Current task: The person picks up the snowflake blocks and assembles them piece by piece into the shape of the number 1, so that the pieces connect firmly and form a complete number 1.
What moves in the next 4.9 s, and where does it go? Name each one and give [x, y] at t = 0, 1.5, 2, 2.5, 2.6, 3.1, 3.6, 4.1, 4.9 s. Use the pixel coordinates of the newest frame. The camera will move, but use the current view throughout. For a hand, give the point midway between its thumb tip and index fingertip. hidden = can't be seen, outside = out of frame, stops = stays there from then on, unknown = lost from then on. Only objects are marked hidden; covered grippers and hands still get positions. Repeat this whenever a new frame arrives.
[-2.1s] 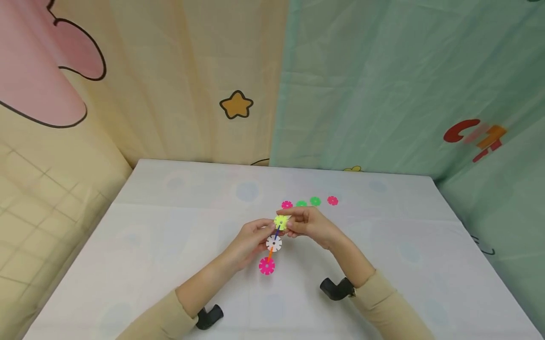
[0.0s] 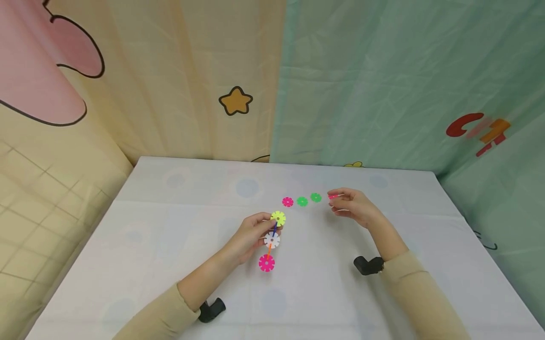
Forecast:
coral pink snowflake block: [333, 197] [333, 196] [332, 198] [330, 203] [329, 203] [309, 207] [291, 208] [289, 208] [285, 211]
right hand: [328, 199] [332, 197] [333, 199] [329, 202] [328, 203] [309, 205] [292, 206] [288, 206] [285, 212]

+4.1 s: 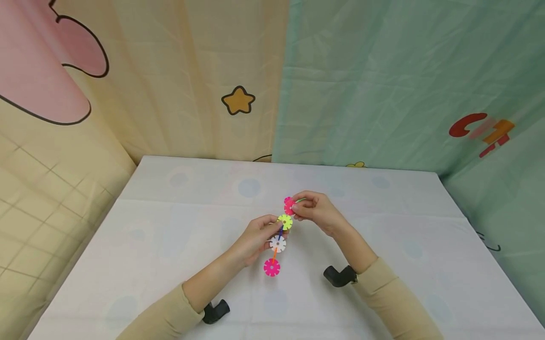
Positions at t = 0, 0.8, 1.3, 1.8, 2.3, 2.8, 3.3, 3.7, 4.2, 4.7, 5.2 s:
multicolored snowflake block chain: [278, 244] [275, 245] [277, 247] [276, 248] [272, 246] [271, 247] [274, 252] stops
coral pink snowflake block: [290, 208] [287, 210] [288, 210] [286, 212] [284, 215] [285, 216] [284, 219] [283, 221] [283, 220] [278, 218] [279, 218]
right hand: [289, 206] [287, 211] [289, 213] [286, 214] [285, 215] [286, 216] [284, 219] [281, 221] [281, 220] [299, 208] [315, 198]

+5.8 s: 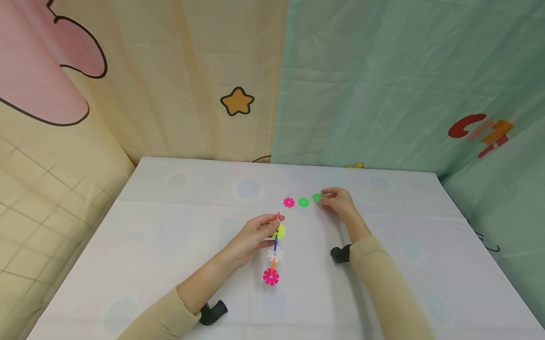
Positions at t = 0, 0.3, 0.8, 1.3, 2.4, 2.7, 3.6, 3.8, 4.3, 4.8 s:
coral pink snowflake block: [278, 218] [279, 217] [280, 217] [279, 218] [281, 221] [283, 223] stops
green snowflake block: [318, 197] [317, 197] [318, 198] [317, 202] [292, 207] [286, 209] [286, 215] stops
left hand: [280, 222] [281, 222] [281, 222] [281, 222] [283, 226] stops
right hand: [319, 198] [317, 197] [317, 198] [318, 198] [290, 203] [283, 205] [283, 213] stops

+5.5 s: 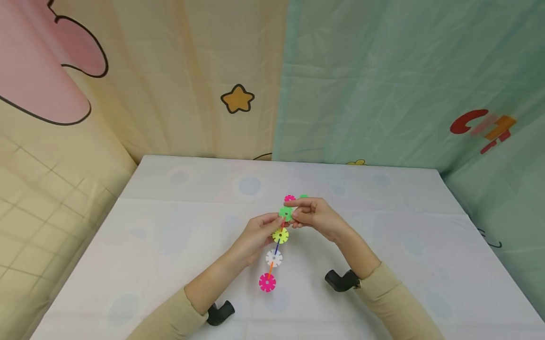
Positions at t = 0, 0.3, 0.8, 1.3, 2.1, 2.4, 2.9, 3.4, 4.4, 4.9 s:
green snowflake block: [304, 196] [304, 196] [304, 196] [304, 196] [304, 196] [304, 196] [304, 199] [304, 200] [297, 207] [293, 207]
right hand: [287, 212] [284, 213] [284, 213] [294, 206] [309, 195] [306, 197] [304, 199] [305, 201] [296, 205] [292, 204]

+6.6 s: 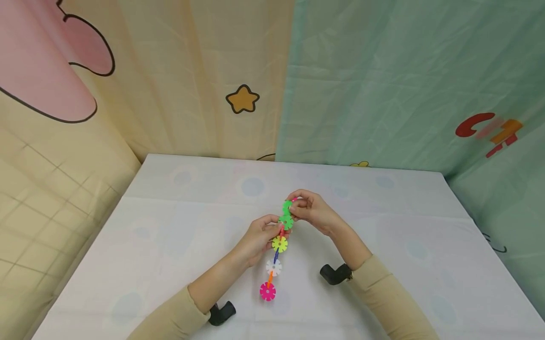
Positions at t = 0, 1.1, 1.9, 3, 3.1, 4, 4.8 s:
left hand: [283, 227] [285, 230] [285, 224] [282, 219] stops
right hand: [286, 207] [286, 215] [287, 213] [295, 202] [298, 201] [291, 201] [285, 192]

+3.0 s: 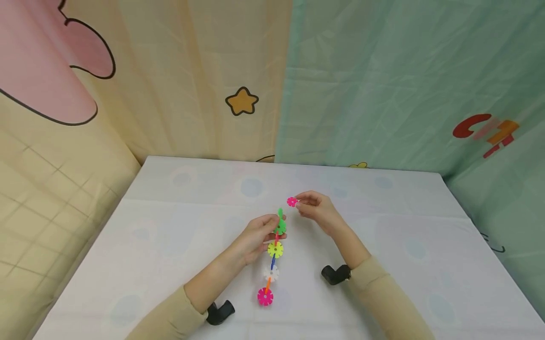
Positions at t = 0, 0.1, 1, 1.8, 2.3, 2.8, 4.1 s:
magenta snowflake block: [292, 201] [292, 201] [292, 201] [286, 195] [280, 201] [285, 204] [287, 199]
right hand: [294, 203] [298, 202] [290, 202] [284, 193] [278, 199] [283, 203] [285, 196]

